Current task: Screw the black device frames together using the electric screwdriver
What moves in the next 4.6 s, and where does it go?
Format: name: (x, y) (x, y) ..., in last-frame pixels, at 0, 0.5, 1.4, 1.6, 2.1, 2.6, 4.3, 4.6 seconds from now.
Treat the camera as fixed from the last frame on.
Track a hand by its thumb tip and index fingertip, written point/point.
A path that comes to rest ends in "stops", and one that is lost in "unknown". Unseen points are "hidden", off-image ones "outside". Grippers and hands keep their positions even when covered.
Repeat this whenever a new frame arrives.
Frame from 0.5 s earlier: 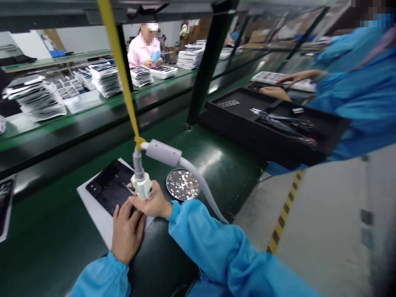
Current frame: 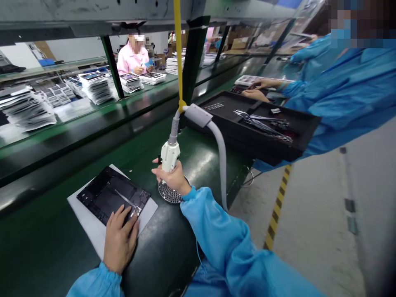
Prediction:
white electric screwdriver: (170, 154) (168, 155) (165, 157) (164, 157) (142, 176) (142, 187) (109, 192) (126, 195)
right hand: (150, 168)/(154, 165) (150, 169)/(152, 163) (150, 169)/(153, 168) (151, 169)/(152, 166) (124, 194)/(126, 191) (120, 208)/(125, 204) (111, 204)/(116, 204) (116, 217)/(121, 212)

